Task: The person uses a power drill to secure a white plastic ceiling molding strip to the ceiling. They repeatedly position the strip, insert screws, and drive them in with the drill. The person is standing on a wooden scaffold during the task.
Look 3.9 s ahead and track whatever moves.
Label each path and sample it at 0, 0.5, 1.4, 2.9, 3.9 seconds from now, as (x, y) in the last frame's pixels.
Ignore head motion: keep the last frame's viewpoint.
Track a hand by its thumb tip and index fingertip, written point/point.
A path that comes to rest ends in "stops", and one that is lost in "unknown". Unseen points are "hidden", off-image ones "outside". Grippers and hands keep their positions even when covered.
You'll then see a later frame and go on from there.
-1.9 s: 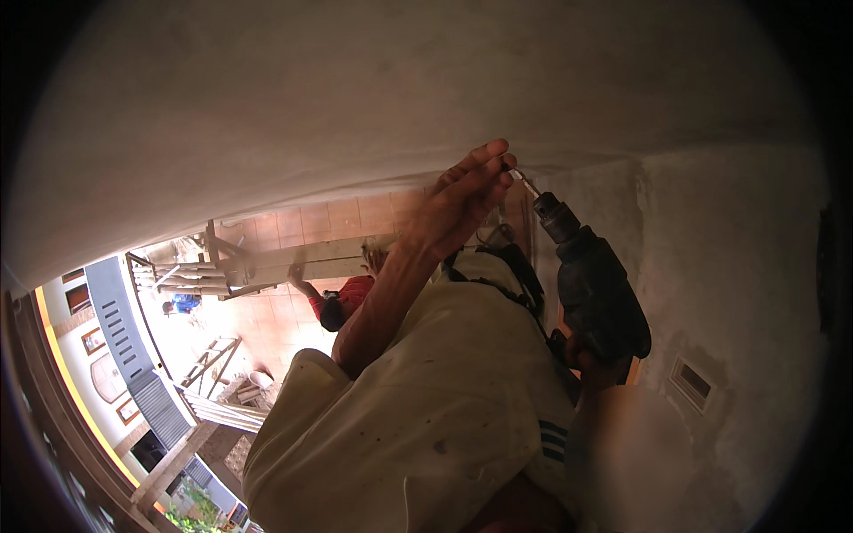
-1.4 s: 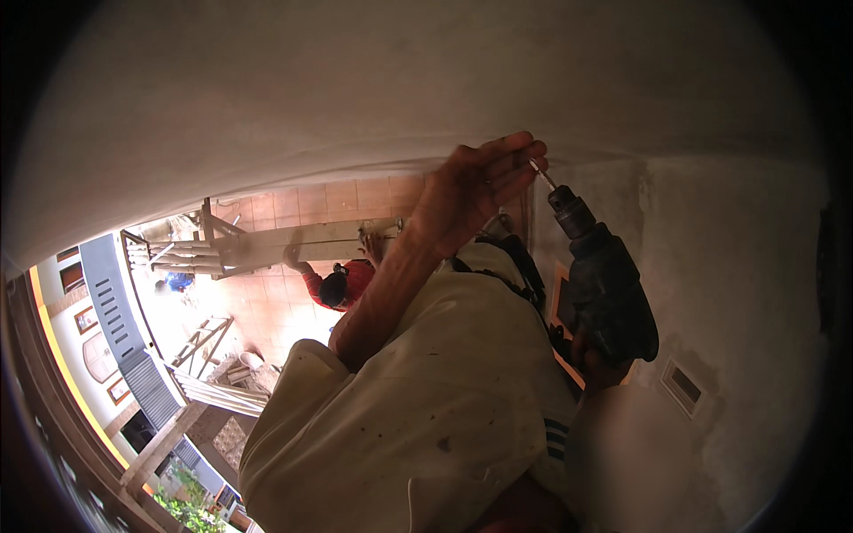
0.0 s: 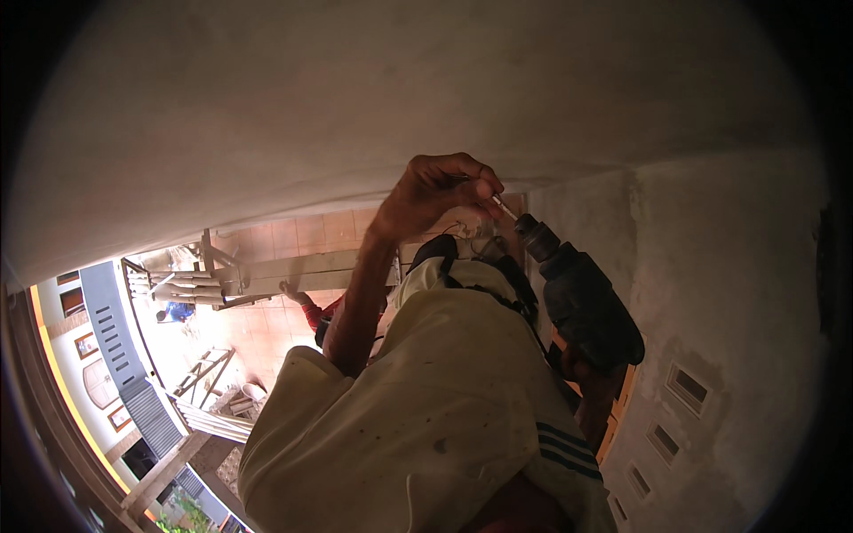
dark corded power drill: (584, 298) (600, 289) hidden hidden hidden
small dark screw: (490, 193) (528, 167) hidden hidden hidden
left hand: (486, 185)/(495, 184) (527, 156)/(533, 151) unknown
right hand: (561, 350)/(574, 329) (579, 341)/(590, 318) (806, 319)/(801, 311) unknown

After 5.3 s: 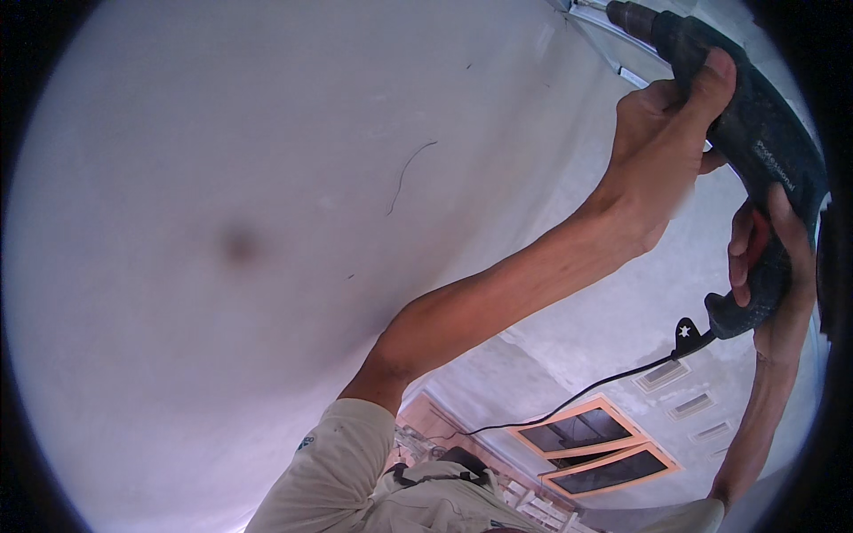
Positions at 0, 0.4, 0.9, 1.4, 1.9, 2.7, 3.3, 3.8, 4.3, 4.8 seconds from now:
dark corded power drill: (749, 120) (766, 127) (756, 140) (602, 387) (500, 463) (501, 461) (467, 452) (407, 405) (407, 393) (363, 391)
white extension cord socket: hidden hidden hidden hidden hidden (565, 440) (468, 452) (484, 455) (576, 486) (553, 497)
left hand: (717, 57)/(734, 121) (734, 68)/(748, 126) (739, 80)/(733, 120) (620, 356)/(602, 352) (483, 452)/(498, 415) (496, 476)/(500, 451) (488, 494)/(489, 434) (389, 440)/(423, 378) (386, 412)/(423, 367) (336, 399)/(386, 351)
right hand: (777, 182)/(747, 233) (788, 201)/(759, 250) (773, 188)/(731, 170) (570, 437)/(583, 393) (464, 494)/(471, 457) (534, 456)/(532, 449) (411, 458)/(408, 450) (550, 458)/(540, 460) (637, 478)/(634, 476) (606, 482)/(607, 484)

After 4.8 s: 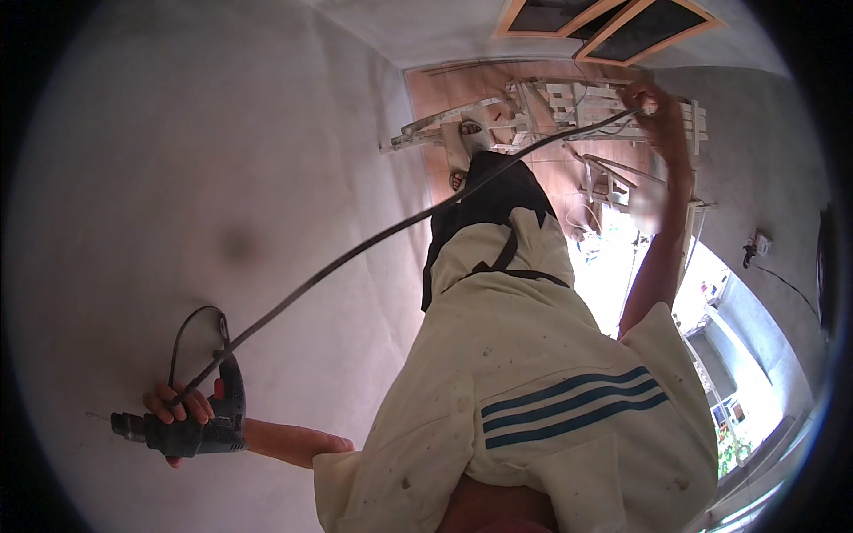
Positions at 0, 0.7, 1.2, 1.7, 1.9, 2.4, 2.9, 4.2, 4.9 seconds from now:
dark corded power drill: (191, 430) (171, 382) (278, 118) (512, 23) (553, 13) (670, 1) (738, 50) (799, 260) (792, 280)
white extension cord socket: (556, 155) (551, 163) (601, 174) (646, 202) (642, 216) (656, 219) (716, 190) hidden (656, 198)
left hand: (189, 468)/(165, 415) (162, 428)/(153, 354) (224, 116)/(290, 77) outside/(518, 11) outside/(561, 7) outside/(669, 3) (747, 43)/(732, 51) (811, 275)/(768, 262) (799, 291)/(772, 263)
right hand: (623, 99)/(629, 101) (639, 183)/(618, 177) (648, 236)/(638, 225) (681, 328)/(676, 312) (670, 337)/(663, 320) (681, 332)/(674, 321) (724, 299)/(715, 287) (785, 303)/(777, 288) (659, 201)/(647, 178)

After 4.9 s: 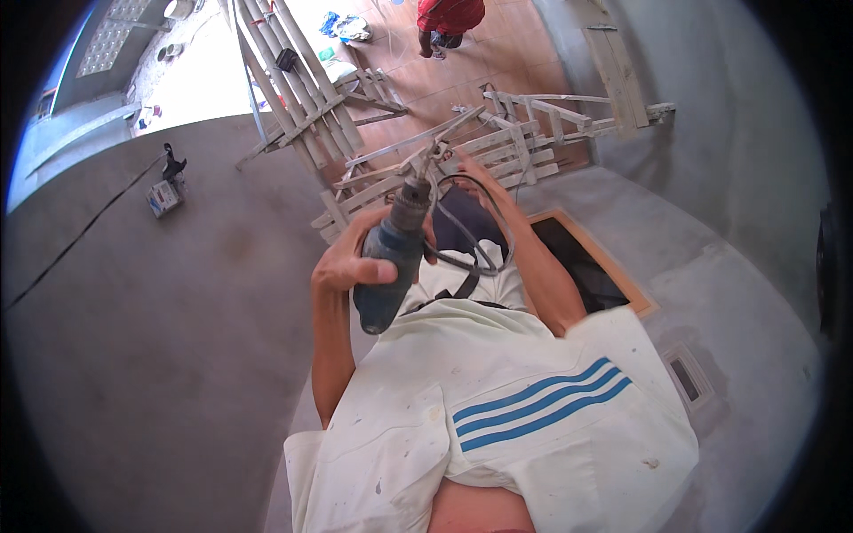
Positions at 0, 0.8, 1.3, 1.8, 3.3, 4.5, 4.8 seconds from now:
dark corded power drill: (391, 261) (470, 228) (386, 233) (356, 253) (321, 320) (355, 339) (346, 339)
white extension cord socket: (443, 149) (605, 95) (598, 126) (611, 129) (603, 140) (258, 318) (289, 300)
left hand: (397, 274)/(433, 234) (485, 234)/(503, 211) (378, 236)/(422, 222) (349, 255)/(389, 234) (303, 318)/(329, 280) (344, 347)/(354, 323) (336, 344)/(345, 323)
right hand: (459, 151)/(460, 162) (618, 121)/(613, 124) (629, 137)/(624, 136) (651, 165)/(650, 167) (676, 168)/(668, 167) (325, 272)/(333, 268) (341, 261)/(347, 257)

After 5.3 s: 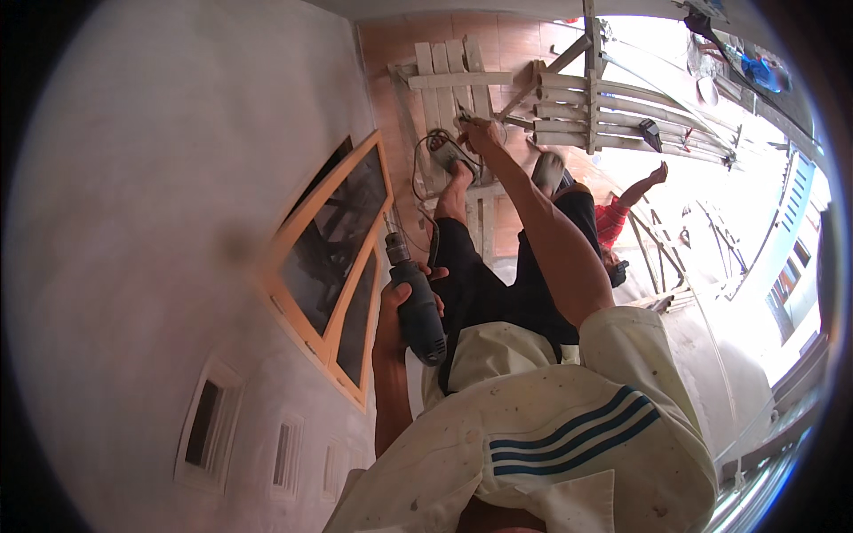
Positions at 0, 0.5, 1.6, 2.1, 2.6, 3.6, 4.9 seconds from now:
dark corded power drill: (417, 306) (436, 262) (549, 181) (569, 173) (570, 179) (594, 174) (597, 227)
white extension cord socket: (464, 120) (450, 99) (475, 89) stops
left hand: (403, 290)/(426, 274) (402, 239)/(436, 229) (526, 144)/(535, 155) (552, 130)/(550, 145) (553, 140)/(553, 153) (581, 138)/(576, 154) (563, 187)/(601, 178)
right hand: (458, 126)/(455, 133) (456, 121)/(457, 118) (649, 161)/(645, 160) (659, 161)/(654, 161) (661, 161)/(653, 159) (654, 180)/(650, 168) (637, 224)/(641, 178)

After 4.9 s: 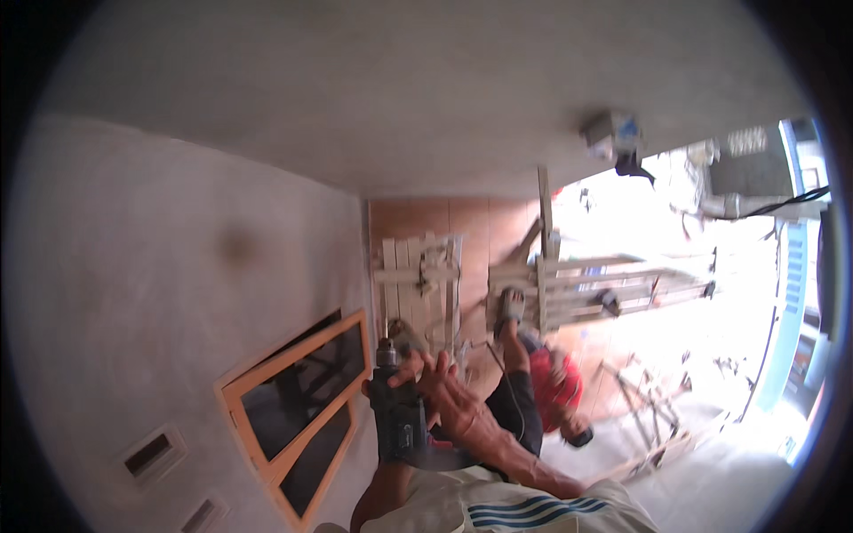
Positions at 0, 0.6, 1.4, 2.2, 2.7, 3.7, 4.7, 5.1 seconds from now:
dark corded power drill: (399, 410) (331, 428) (411, 398) (540, 462) (538, 415) (578, 407) (678, 355) (709, 345)
small dark screw: hidden hidden hidden hidden (284, 373) (351, 426) (533, 410) (613, 390)
left hand: (371, 384)/(408, 378) (303, 368)/(345, 354) (347, 359)/(391, 342) (324, 373)/(326, 334) (274, 398)/(273, 340) (336, 432)/(325, 399) (518, 415)/(513, 391) (602, 409)/(587, 355)
right hand: (441, 409)/(422, 379) (351, 432)/(309, 385) (415, 449)/(431, 375) outside/(550, 467) (561, 490)/(561, 427) (607, 472)/(618, 397) (713, 405)/(692, 346) (732, 401)/(705, 345)

